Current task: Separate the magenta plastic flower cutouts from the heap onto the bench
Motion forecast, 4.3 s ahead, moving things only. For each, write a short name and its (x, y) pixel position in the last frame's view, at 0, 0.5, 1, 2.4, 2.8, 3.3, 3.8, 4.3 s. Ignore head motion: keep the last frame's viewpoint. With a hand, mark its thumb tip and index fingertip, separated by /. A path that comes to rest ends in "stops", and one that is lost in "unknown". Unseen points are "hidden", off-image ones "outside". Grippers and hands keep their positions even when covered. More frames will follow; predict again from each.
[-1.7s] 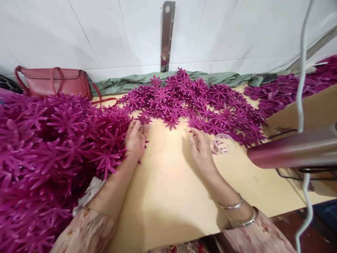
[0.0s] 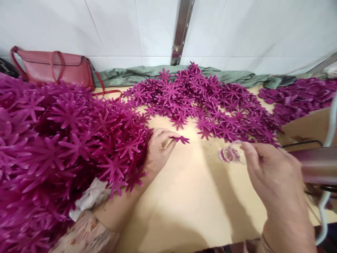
stack of magenta flower cutouts: (181, 140) (181, 136) hidden hidden (199, 149) (199, 143) (202, 141) (203, 140)
left hand: (176, 139)/(181, 138) (178, 139)/(176, 138) (181, 142)/(181, 142) (172, 132)/(173, 133) (181, 142)/(183, 144) stops
right hand: (244, 146)/(239, 151) (235, 151)/(231, 154) (182, 147)/(173, 132) unknown

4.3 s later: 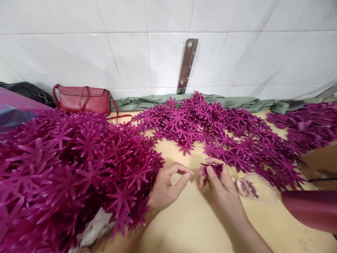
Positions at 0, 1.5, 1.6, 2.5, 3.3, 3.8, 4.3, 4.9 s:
stack of magenta flower cutouts: (212, 171) (199, 165) (195, 168) (189, 168) (192, 172) (179, 156) (190, 165) (195, 171)
magenta flower cutout: hidden hidden hidden hidden hidden (199, 169) (195, 179) (195, 179)
left hand: (190, 174)/(192, 176) (189, 172)/(189, 165) (190, 173)/(188, 164) (190, 173)/(184, 159) (193, 175)/(186, 164) (177, 159)/(169, 154) (189, 169)/(181, 162) (195, 176)/(189, 169)
right hand: (206, 165)/(206, 164) (199, 172)/(198, 153) (190, 180)/(200, 152) (194, 175)/(202, 162) (198, 171)/(198, 175) (202, 168)/(203, 166) (196, 173)/(198, 166) (197, 173)/(199, 176)

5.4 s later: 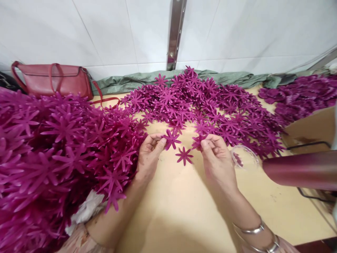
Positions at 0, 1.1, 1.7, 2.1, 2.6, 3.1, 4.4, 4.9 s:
stack of magenta flower cutouts: (171, 138) (168, 137) (167, 136) (167, 137) (168, 137) (168, 137) (181, 148) (180, 147)
magenta flower cutout: (199, 142) (194, 147) (196, 148) (194, 148) (191, 146) (197, 153) hidden hidden
left hand: (167, 139)/(163, 137) (164, 137)/(158, 134) (162, 136)/(157, 134) (162, 136)/(157, 133) (163, 136)/(157, 134) (163, 136)/(157, 134) (177, 147)/(171, 146) (177, 146)/(169, 145)
right hand: (202, 141)/(204, 140) (193, 144)/(194, 151) (189, 146)/(197, 142) (188, 147)/(191, 140) (191, 147)/(190, 138) (184, 151)/(193, 154) (197, 146)/(196, 148) (186, 150)/(189, 146)

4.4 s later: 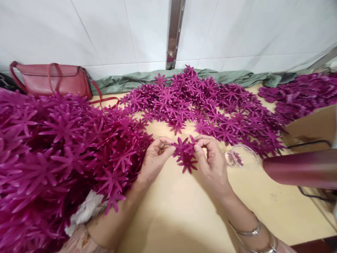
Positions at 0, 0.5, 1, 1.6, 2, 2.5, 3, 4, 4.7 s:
stack of magenta flower cutouts: (181, 147) (179, 146) (177, 145) (172, 136) (180, 143) (174, 141) (181, 145) (170, 140) (184, 147)
magenta flower cutout: hidden hidden (191, 144) (197, 143) (195, 150) hidden hidden hidden hidden
left hand: (177, 146)/(171, 145) (176, 145)/(169, 144) (174, 143)/(167, 144) (170, 141)/(170, 135) (181, 149)/(181, 149) (175, 144)/(176, 145) (181, 149)/(180, 142) (172, 140)/(167, 143) (182, 152)/(181, 149)
right hand: (196, 145)/(196, 147) (185, 149)/(189, 145) (194, 144)/(194, 145) (194, 143)/(195, 140) (183, 149)/(189, 153) (194, 146)/(196, 141) (190, 147)/(192, 147) (193, 143)/(196, 144) (185, 149)/(188, 155)

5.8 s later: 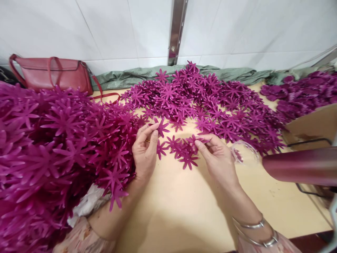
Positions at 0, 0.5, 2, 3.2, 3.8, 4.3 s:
stack of magenta flower cutouts: (161, 127) (175, 136) (186, 143) (185, 145) (184, 145) (171, 139)
left hand: (157, 132)/(158, 125) (175, 139)/(166, 126) (185, 148)/(177, 146) (184, 147)/(180, 143) (186, 147)/(182, 145) (168, 133)/(165, 135)
right hand: (195, 140)/(196, 139) (193, 145)/(191, 136) (194, 141)/(192, 144) (190, 144)/(188, 148) (188, 145)/(186, 149) (211, 131)/(206, 134)

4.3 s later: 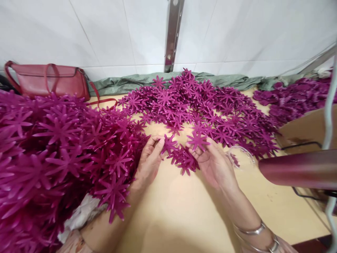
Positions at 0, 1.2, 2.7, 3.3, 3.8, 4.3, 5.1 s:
stack of magenta flower cutouts: (168, 145) (167, 142) (177, 148) (168, 143) (166, 139) (176, 142) (167, 140)
magenta flower cutout: (198, 140) (196, 148) hidden hidden hidden hidden hidden
left hand: (165, 139)/(163, 141) (166, 141)/(163, 144) (178, 153)/(175, 157) (170, 143)/(166, 147) (168, 144)/(169, 132) (172, 145)/(173, 136) (169, 142)/(163, 140)
right hand: (208, 137)/(202, 139) (192, 145)/(194, 156) (181, 152)/(184, 152) (200, 144)/(196, 147) (197, 147)/(191, 141) (189, 152)/(185, 145) (198, 144)/(197, 146)

